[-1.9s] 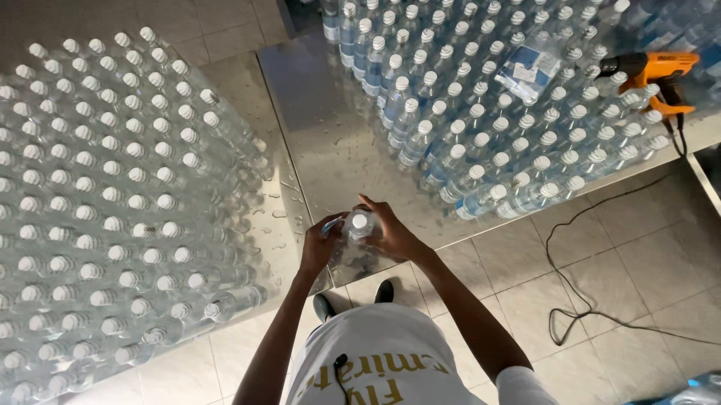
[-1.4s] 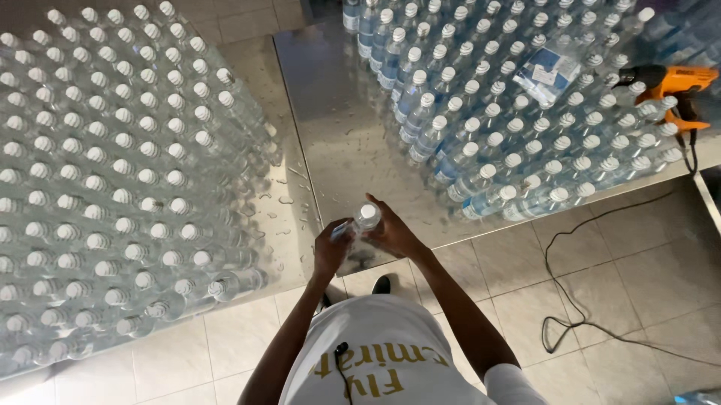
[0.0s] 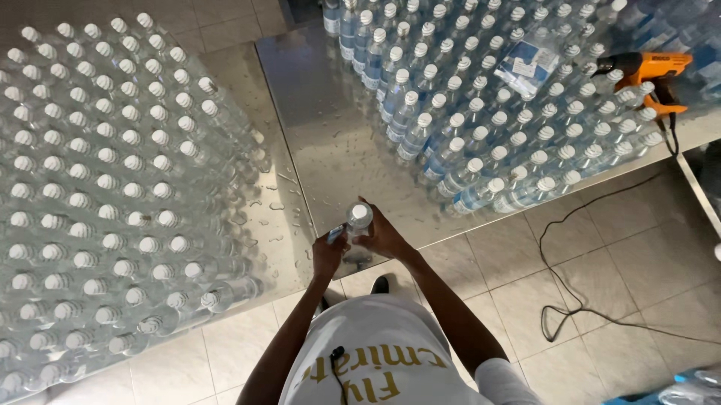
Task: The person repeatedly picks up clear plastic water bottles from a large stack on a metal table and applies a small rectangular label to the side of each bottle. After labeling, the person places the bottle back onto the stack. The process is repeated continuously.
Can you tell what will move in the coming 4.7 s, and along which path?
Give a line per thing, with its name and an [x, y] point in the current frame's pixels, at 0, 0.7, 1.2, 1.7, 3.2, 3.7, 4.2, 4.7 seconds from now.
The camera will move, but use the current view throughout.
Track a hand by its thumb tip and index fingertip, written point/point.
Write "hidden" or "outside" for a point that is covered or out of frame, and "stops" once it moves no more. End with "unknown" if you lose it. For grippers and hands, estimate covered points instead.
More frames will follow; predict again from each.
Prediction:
clear water bottle with white cap: [358, 220] [415, 168] [422, 158] stops
clear water bottle with white cap: [230, 295] [230, 295] [230, 295] [238, 292] [354, 218] stops
stack of blue and white labels: [335, 235] [322, 237] [293, 274] [276, 324] [330, 255] [329, 254] [329, 252] [321, 200]
blue and white label sleeve: [358, 228] [411, 175] [416, 166] stops
blue and white label sleeve: hidden hidden hidden hidden hidden [340, 254] [354, 251] [351, 203]
left hand: [345, 237]/[347, 236] [336, 237]/[338, 236] [311, 271]/[312, 264] [285, 316]/[303, 309] [321, 234]/[340, 230] [319, 233]/[332, 233] [347, 255]/[347, 252] [340, 198]/[338, 215]
right hand: [347, 239]/[355, 197] [400, 177]/[428, 167] [417, 176]/[425, 170] [254, 313]/[247, 270] [339, 255]/[347, 246] [350, 252]/[351, 246] [358, 254]/[358, 251] [365, 213]/[371, 208]

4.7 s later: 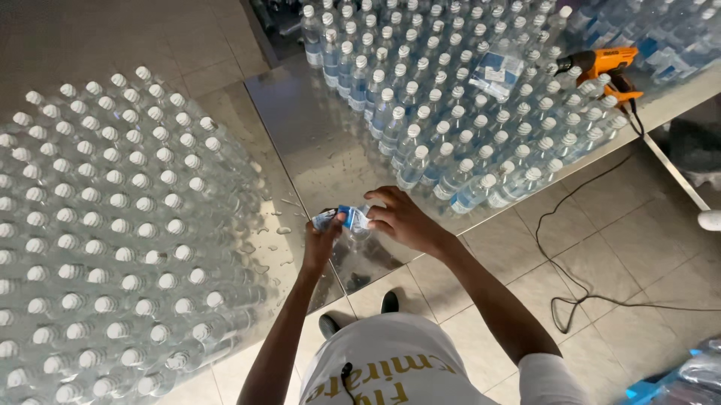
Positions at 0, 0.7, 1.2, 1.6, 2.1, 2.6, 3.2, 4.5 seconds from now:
clear water bottle with white cap: [358, 228] [359, 232] [358, 233] [360, 234] [359, 235] [359, 237] [384, 227] [430, 185]
stack of blue and white labels: [324, 219] [335, 228] [331, 249] [336, 248] [335, 251] [338, 246] [360, 236] [297, 347]
blue and white label sleeve: [354, 218] [357, 232] [357, 239] [359, 241] [359, 243] [358, 245] [382, 234] [424, 193]
left hand: [342, 215]/[342, 232] [345, 228]/[346, 237] [346, 252]/[349, 241] [347, 255]/[348, 242] [347, 254]/[348, 241] [346, 247]/[344, 242] [366, 235]/[365, 231] [299, 332]/[305, 316]
right hand: [368, 225]/[373, 220] [362, 254]/[365, 213] [355, 255]/[360, 205] [355, 256]/[358, 212] [351, 254]/[356, 215] [350, 256]/[359, 219] [373, 240]/[388, 214] [254, 313]/[243, 280]

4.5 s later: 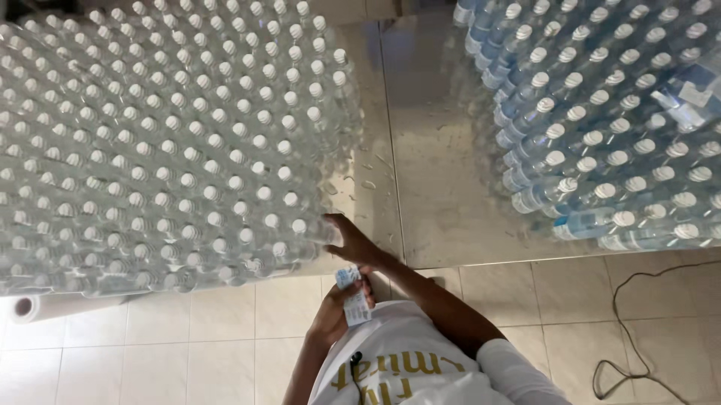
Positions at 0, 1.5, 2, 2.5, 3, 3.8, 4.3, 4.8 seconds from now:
clear water bottle with white cap: [314, 231] [449, 217] [449, 217] [449, 217] [449, 217] [445, 217] stops
stack of blue and white labels: [354, 296] [410, 247] [408, 245] [413, 233] [423, 183] [417, 196] [417, 209] [404, 219]
blue and white label sleeve: hidden hidden [432, 248] [444, 249] [459, 191] [447, 211] [445, 218] [440, 224]
left hand: [360, 283]/[369, 271] [415, 230]/[420, 236] [414, 226]/[421, 236] [437, 249]/[427, 250] [444, 186]/[441, 179] [437, 201]/[436, 193] [425, 211]/[435, 201] [410, 225]/[422, 210]
right hand: [322, 248]/[322, 215] [419, 252]/[428, 240] [439, 248]/[444, 234] [458, 257]/[461, 256] [482, 198]/[475, 194] [461, 225]/[461, 223] [440, 234]/[455, 190] [432, 234]/[454, 190]

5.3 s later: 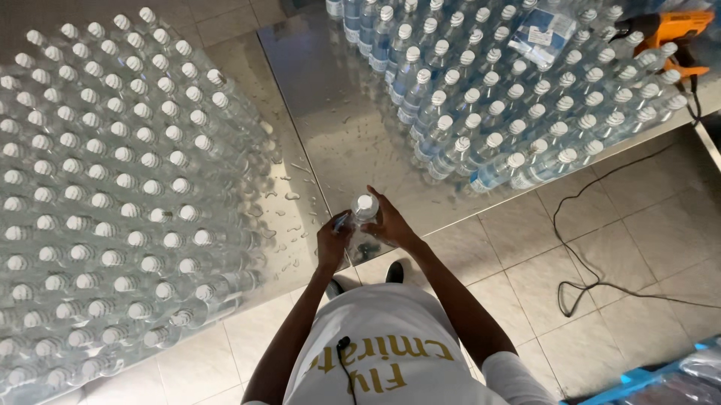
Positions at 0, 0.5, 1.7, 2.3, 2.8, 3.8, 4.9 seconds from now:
clear water bottle with white cap: [364, 210] [363, 211] [455, 187] [471, 176] stops
clear water bottle with white cap: [224, 287] [224, 287] [224, 287] [224, 287] [225, 288] [371, 215] [366, 207]
stack of blue and white labels: [341, 222] [342, 223] [337, 225] [322, 261] [275, 315] [341, 248] [349, 248]
blue and white label sleeve: [363, 217] [363, 219] [448, 195] [461, 182] stops
left hand: [352, 228]/[351, 211] [353, 224]/[349, 213] [348, 226]/[355, 223] [324, 246]/[329, 233] [272, 301]/[281, 292] [345, 234]/[352, 229] [345, 225]/[359, 224]
right hand: [356, 229]/[366, 188] [356, 230]/[365, 191] [431, 195]/[464, 185] [404, 208]/[421, 197] [229, 305]/[228, 268] [367, 223]/[389, 195] [381, 236]/[377, 225]

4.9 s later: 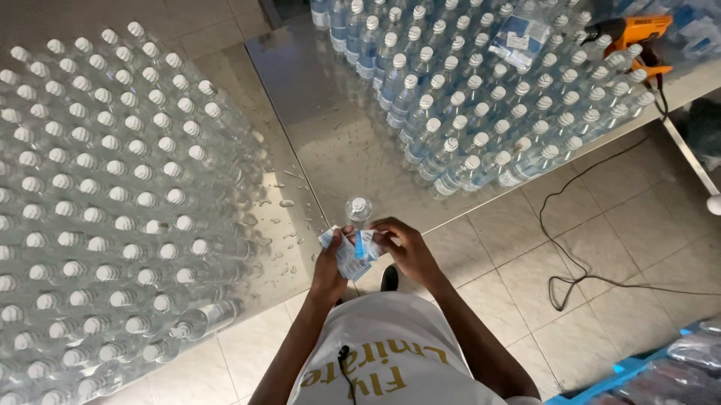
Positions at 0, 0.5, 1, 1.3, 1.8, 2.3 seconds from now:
stack of blue and white labels: [342, 253] [345, 250] [324, 184] [322, 191] [332, 215] [334, 215]
blue and white label sleeve: [366, 245] [369, 247] [356, 196] [356, 204] [356, 207] [355, 214]
left hand: [337, 231]/[351, 229] [363, 246]/[362, 247] [344, 180]/[343, 171] [341, 189]/[342, 181] [348, 214]/[349, 201] [348, 211]/[350, 200]
right hand: [373, 239]/[369, 228] [374, 244]/[376, 240] [362, 200]/[367, 194] [364, 210]/[365, 204] [365, 221]/[370, 215] [365, 224]/[361, 204]

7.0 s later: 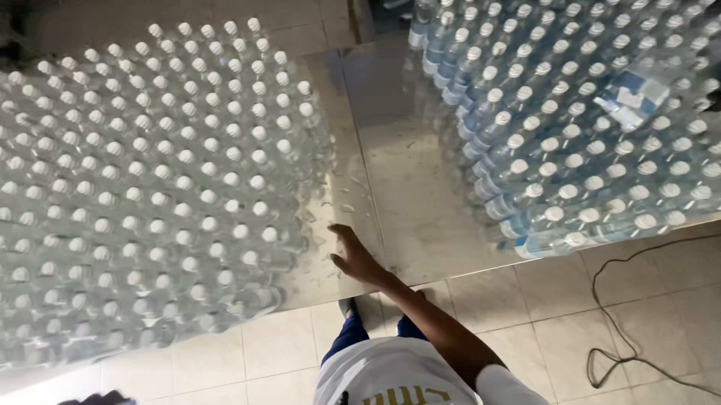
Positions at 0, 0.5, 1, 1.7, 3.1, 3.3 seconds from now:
clear water bottle with white cap: [284, 237] [314, 239] [423, 239] [421, 232] stops
stack of blue and white labels: hidden [276, 306] [370, 261] [395, 250] [384, 237] [390, 215]
blue and white label sleeve: hidden hidden hidden hidden [415, 258] [423, 240]
right hand: [330, 257]/[328, 228] [311, 254]/[321, 226] [404, 246]/[430, 226] [405, 252]/[417, 241] [433, 268]/[434, 263] [442, 252]/[443, 251]

